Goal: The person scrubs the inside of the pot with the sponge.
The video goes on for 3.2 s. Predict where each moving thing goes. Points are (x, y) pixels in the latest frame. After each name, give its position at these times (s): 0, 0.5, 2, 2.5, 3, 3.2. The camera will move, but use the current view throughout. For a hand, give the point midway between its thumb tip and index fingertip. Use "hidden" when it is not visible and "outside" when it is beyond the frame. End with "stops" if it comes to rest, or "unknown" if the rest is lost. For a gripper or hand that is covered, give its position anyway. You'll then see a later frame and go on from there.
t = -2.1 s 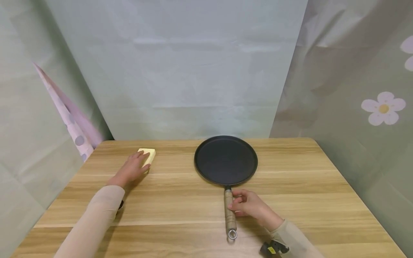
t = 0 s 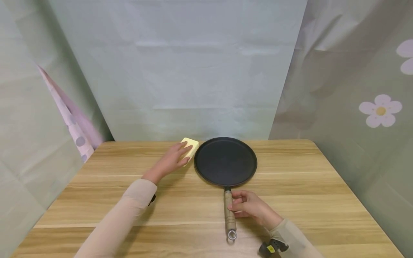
yellow sponge: (186, 151) (199, 153) (217, 163) (217, 164) (219, 165) (220, 166)
left hand: (183, 153) (195, 154) (214, 166) (214, 168) (216, 170) (216, 172)

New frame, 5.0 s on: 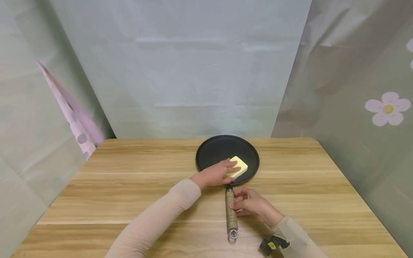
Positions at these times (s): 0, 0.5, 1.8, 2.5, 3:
yellow sponge: (235, 168) hidden (246, 165) (247, 160) (246, 156)

